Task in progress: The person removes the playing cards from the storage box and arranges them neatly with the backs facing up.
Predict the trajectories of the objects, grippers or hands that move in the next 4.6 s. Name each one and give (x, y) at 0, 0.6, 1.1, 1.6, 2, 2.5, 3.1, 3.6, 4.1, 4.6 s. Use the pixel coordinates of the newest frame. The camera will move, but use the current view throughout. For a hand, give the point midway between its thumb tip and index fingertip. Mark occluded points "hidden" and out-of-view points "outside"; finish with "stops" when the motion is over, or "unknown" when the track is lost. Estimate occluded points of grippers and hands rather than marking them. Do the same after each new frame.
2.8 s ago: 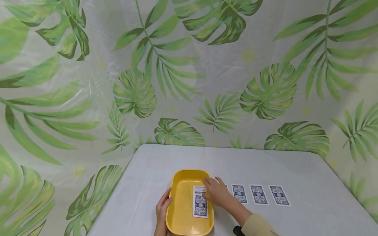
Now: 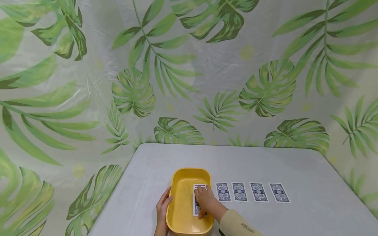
blue-backed playing card: (200, 205) (200, 205) (200, 205) (199, 205) (200, 209) (200, 211) (202, 199) (228, 184) (256, 182) (280, 184)
right hand: (200, 204) (200, 204) (200, 204) (198, 204) (199, 209) (200, 211) (201, 199) (228, 185) (254, 182) (279, 185)

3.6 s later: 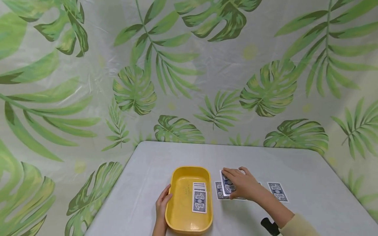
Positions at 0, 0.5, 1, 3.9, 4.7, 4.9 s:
blue-backed playing card: (228, 183) (256, 181) (279, 183) hidden (296, 191) (296, 191)
right hand: (227, 183) (254, 181) (278, 185) unknown

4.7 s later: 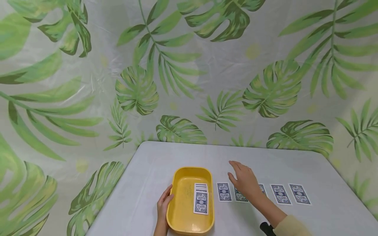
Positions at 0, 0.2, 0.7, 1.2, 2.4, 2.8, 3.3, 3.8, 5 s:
right hand: (231, 167) (218, 172) (203, 186) (199, 194) (199, 204) (200, 205) (200, 204) (199, 203) (200, 210)

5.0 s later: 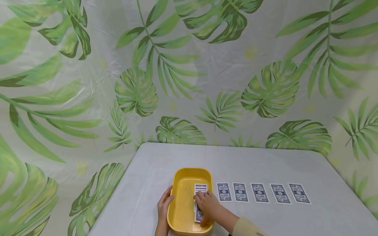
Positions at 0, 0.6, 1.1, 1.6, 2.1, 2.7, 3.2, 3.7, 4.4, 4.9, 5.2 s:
blue-backed playing card: (200, 210) (199, 205) (209, 198) (225, 202) (229, 214) (230, 220) (230, 223) stops
right hand: (200, 211) (197, 205) (207, 198) (222, 203) (226, 215) (227, 221) (224, 224) (224, 224) (223, 218) (219, 203) (214, 196)

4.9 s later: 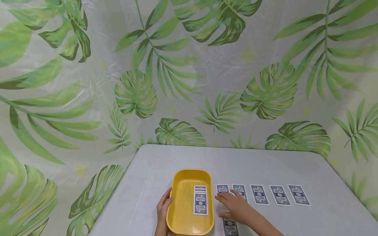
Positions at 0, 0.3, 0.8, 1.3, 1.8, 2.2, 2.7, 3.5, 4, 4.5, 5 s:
right hand: (218, 205) (214, 198) (206, 196) (201, 200) (200, 202) (199, 205) (200, 205) (201, 205) (200, 205) (199, 204) (200, 209)

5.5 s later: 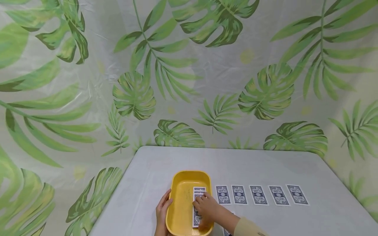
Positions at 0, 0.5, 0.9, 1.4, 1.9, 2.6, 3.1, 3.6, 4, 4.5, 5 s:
blue-backed playing card: (199, 214) (195, 208) (205, 201) (228, 201) (244, 213) (247, 222) stops
right hand: (198, 214) (194, 209) (205, 202) (226, 201) (242, 214) (242, 222) (244, 221) (230, 201) (211, 189) (201, 196) (200, 201)

